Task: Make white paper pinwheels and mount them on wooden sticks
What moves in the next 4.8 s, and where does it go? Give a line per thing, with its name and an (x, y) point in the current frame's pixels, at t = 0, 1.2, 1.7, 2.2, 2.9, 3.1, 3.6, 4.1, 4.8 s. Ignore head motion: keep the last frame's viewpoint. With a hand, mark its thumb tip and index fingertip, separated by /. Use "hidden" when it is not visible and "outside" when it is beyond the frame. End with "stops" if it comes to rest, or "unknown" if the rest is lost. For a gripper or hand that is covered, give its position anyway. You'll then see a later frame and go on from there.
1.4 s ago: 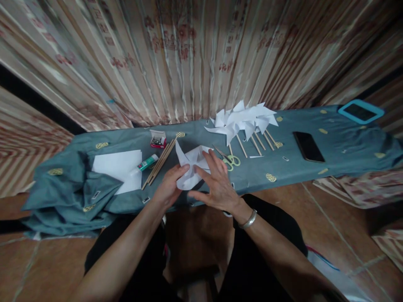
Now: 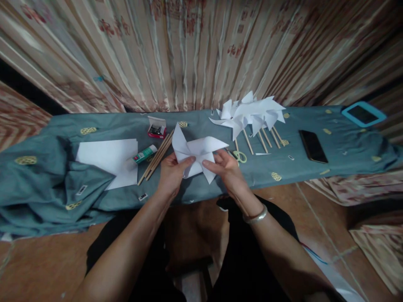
white paper pinwheel: (198, 158) (201, 159) (200, 159) (201, 159) (201, 160) (202, 159) (200, 163) (177, 156) (52, 145)
left hand: (197, 157)/(192, 153) (204, 159)/(199, 156) (202, 159)/(196, 155) (201, 159)/(196, 157) (202, 161)/(196, 156) (202, 161)/(197, 156) (202, 164)/(196, 160) (177, 157)/(171, 152) (58, 146)/(44, 146)
right hand: (203, 161)/(207, 149) (200, 158)/(204, 152) (200, 159)/(203, 152) (201, 161)/(204, 153) (201, 162)/(205, 155) (203, 161)/(205, 154) (200, 165)/(204, 157) (201, 155)/(203, 150) (154, 131)/(156, 133)

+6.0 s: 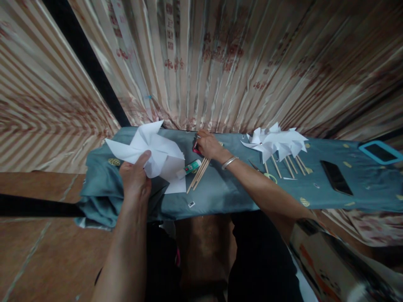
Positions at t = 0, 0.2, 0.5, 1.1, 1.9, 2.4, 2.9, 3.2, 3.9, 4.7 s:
white paper pinwheel: (150, 151) (152, 149) (159, 148) (208, 163) (229, 170) (229, 169) (231, 168) (234, 168) stops
metal thumbtack: hidden hidden hidden hidden (251, 176) (246, 171) (251, 168) (249, 170) (240, 171) (239, 172)
left hand: (153, 151)/(145, 148) (155, 150)/(149, 148) (163, 149)/(156, 148) (211, 163)/(203, 160) (230, 171)/(225, 168) (230, 171)/(225, 168) (232, 169)/(227, 167) (235, 169)/(231, 166) (240, 170)/(236, 168) (238, 172)/(235, 169)
right hand: (200, 146)/(198, 146) (199, 144)/(197, 146) (208, 142)/(207, 144) (237, 162)/(237, 164) (253, 175)/(253, 171) (250, 172)/(249, 170) (252, 170)/(253, 167) (249, 172)/(249, 171) (241, 173)/(241, 172) (240, 173)/(240, 173)

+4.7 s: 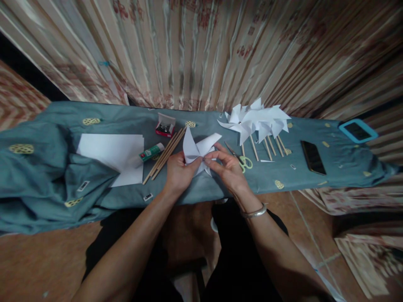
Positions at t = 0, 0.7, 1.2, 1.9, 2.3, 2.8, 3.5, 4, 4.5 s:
right hand: (204, 159)/(205, 160) (204, 159)/(207, 154) (205, 160)/(217, 138) (203, 160)/(211, 142) (202, 159)/(210, 144) (202, 160)/(210, 147) (202, 162)/(209, 150) (202, 162)/(208, 152) (201, 163)/(207, 153)

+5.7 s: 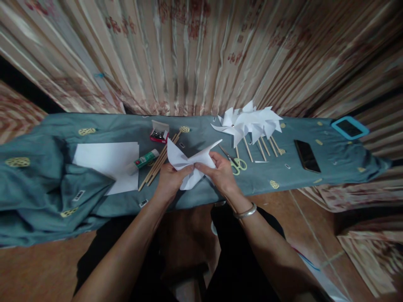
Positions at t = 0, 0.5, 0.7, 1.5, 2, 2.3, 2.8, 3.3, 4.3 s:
white paper pinwheel: (193, 164) (198, 162) (203, 164) (205, 175) (207, 174) (209, 173) (214, 172) (229, 174) (238, 182)
wooden stick: hidden hidden hidden hidden hidden (171, 150) (178, 152) (215, 163) (215, 171)
left hand: (197, 166)/(191, 162) (192, 162)/(194, 157) (175, 158)/(177, 155) (164, 161)/(167, 162) (165, 155)/(166, 156) (168, 158)/(170, 159) (177, 159)/(179, 158) (207, 175)/(203, 174) (201, 179)/(207, 174)
right hand: (195, 164)/(201, 157) (201, 163)/(208, 154) (206, 164)/(213, 155) (210, 176)/(214, 165) (213, 174)/(216, 164) (215, 175)/(219, 165) (219, 173)/(223, 162) (241, 172)/(245, 155) (251, 178)/(256, 164)

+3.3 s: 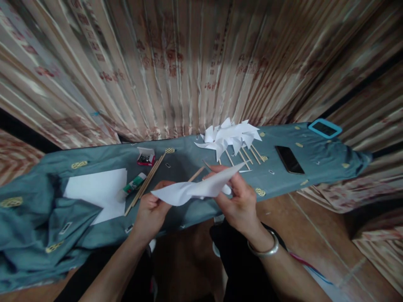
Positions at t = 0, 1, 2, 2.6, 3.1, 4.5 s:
white paper pinwheel: (198, 190) (203, 197) (201, 207) (203, 202) (203, 200) (187, 169)
wooden stick: (190, 180) (188, 188) (178, 196) (180, 194) (182, 195) (171, 193)
left hand: (182, 193)/(181, 192) (176, 198)/(181, 193) (159, 208)/(172, 200) (162, 205)/(173, 198) (165, 205)/(176, 202) (171, 198)/(171, 191)
right hand: (210, 186)/(210, 172) (216, 191)/(213, 179) (214, 195)/(207, 182) (211, 196)/(212, 175) (215, 196)/(213, 180) (207, 180)/(217, 154)

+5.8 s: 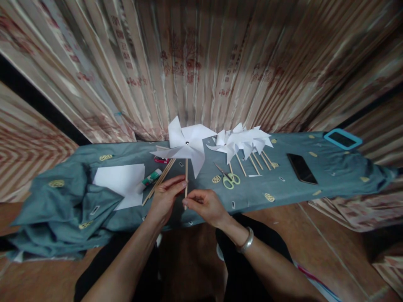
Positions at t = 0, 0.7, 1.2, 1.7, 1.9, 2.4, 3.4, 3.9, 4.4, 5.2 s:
white paper pinwheel: (187, 143) (195, 150) (194, 150) (193, 149) (195, 149) (194, 151) (190, 152) (192, 151) stops
wooden stick: (186, 178) (191, 181) (193, 183) (191, 183) (192, 186) (189, 185) stops
metal thumbtack: (187, 143) (195, 149) (194, 149) (193, 148) (195, 149) (194, 151) (190, 152) (192, 151) stops
left hand: (190, 182)/(186, 177) (197, 188)/(191, 182) (197, 188)/(192, 183) (196, 188)/(191, 183) (196, 188)/(192, 182) (193, 190)/(189, 184) (191, 190)/(186, 185) stops
right hand: (183, 202)/(183, 207) (207, 173)/(210, 169) (199, 178)/(205, 172) (200, 177)/(203, 172) (195, 179)/(200, 174) (221, 165)/(223, 166) (206, 174)/(209, 168) (194, 181)/(201, 175) (193, 179)/(197, 181) (219, 165)/(219, 162)

